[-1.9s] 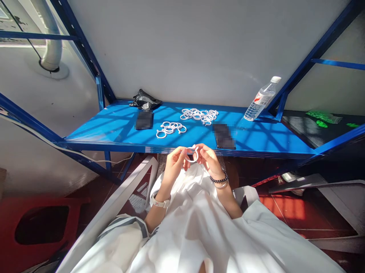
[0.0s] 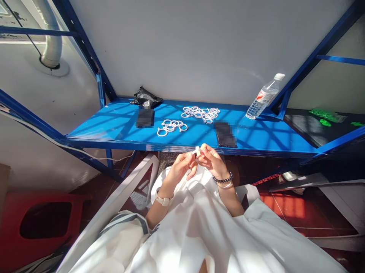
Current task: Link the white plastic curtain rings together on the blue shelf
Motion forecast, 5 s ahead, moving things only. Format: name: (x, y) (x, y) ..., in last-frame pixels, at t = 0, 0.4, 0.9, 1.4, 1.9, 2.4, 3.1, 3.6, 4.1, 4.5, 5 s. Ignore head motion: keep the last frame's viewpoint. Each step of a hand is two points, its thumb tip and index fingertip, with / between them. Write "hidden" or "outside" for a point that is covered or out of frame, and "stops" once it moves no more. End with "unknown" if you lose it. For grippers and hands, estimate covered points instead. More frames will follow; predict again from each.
white plastic curtain ring: (197, 152) (197, 152) (199, 154) (199, 157) (196, 154) (196, 144) (193, 143) (190, 142) (190, 146) (195, 147) (202, 144)
left hand: (192, 154)/(190, 168) (192, 153)/(191, 166) (196, 154)/(191, 168) (196, 157)/(191, 172) (194, 152)/(190, 169) (195, 147)/(194, 143) (196, 148)/(196, 145) (192, 146)/(194, 146) (188, 143)/(191, 148) (192, 145)/(190, 156) (200, 141)/(194, 152)
right hand: (203, 148)/(204, 156) (204, 149)/(204, 156) (202, 150)/(206, 159) (201, 153)/(206, 161) (200, 152)/(202, 159) (203, 142)/(201, 151) (193, 148)/(190, 147) (191, 148)/(190, 148) (196, 144)/(195, 141) (201, 145)/(199, 143) (207, 141)/(204, 140)

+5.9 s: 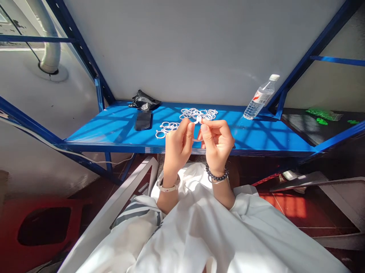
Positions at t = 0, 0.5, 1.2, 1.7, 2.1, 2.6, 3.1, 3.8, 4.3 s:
white plastic curtain ring: (197, 129) (201, 131) (203, 133) (210, 139) (200, 124) (197, 130) (197, 130) (195, 139) (195, 139)
left hand: (198, 125)/(192, 140) (197, 128)/(194, 143) (200, 133)/(196, 148) (206, 139)/(200, 155) (199, 121)/(195, 134) (194, 127)/(194, 136) unknown
right hand: (204, 127)/(199, 121) (209, 132)/(202, 125) (213, 135)/(204, 126) (219, 140)/(212, 132) (206, 125)/(201, 120) (197, 132)/(195, 128) (195, 134)/(195, 128) (195, 142)/(193, 135) (194, 143)/(194, 134)

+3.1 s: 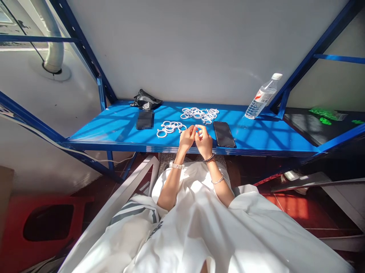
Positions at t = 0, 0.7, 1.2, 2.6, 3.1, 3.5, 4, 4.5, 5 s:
white plastic curtain ring: (198, 130) (196, 138) stops
right hand: (196, 133)/(196, 127) (196, 142)/(194, 135) (195, 142)/(195, 134) (195, 143)/(195, 133) (196, 143)/(197, 132) (195, 143)/(195, 134) stops

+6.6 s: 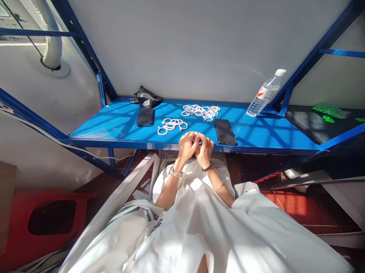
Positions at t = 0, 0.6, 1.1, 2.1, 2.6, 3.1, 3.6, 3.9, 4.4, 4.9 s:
left hand: (198, 135)/(195, 142) (197, 134)/(196, 142) (197, 134)/(196, 142) (196, 134)/(195, 144) (195, 134)/(194, 145) (196, 134)/(195, 143) (195, 134)/(197, 136) (195, 134)/(197, 131) (195, 135)/(198, 132) (196, 135)/(198, 129)
right hand: (197, 141)/(196, 133) (196, 141)/(195, 135) (197, 141)/(195, 135) (196, 141)/(194, 135) (197, 141)/(193, 136) (199, 141)/(194, 134) (198, 141)/(194, 137) (196, 141)/(194, 139) stops

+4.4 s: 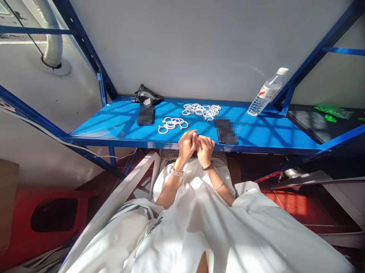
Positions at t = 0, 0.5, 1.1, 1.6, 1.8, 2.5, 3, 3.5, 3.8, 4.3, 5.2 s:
left hand: (196, 134)/(198, 132) (196, 134)/(199, 128) (199, 135)/(201, 135) (199, 135)/(201, 138) (199, 135)/(200, 138) (196, 134)/(195, 141) (195, 134)/(195, 141) (187, 140)/(189, 137) (188, 142)/(190, 133) (189, 143)/(192, 136) (190, 143)/(193, 135)
right hand: (197, 140)/(194, 138) (196, 140)/(193, 139) (197, 141)/(194, 137) (197, 141)/(194, 137) (197, 141)/(194, 138) (201, 139)/(201, 132) (198, 143)/(193, 139) stops

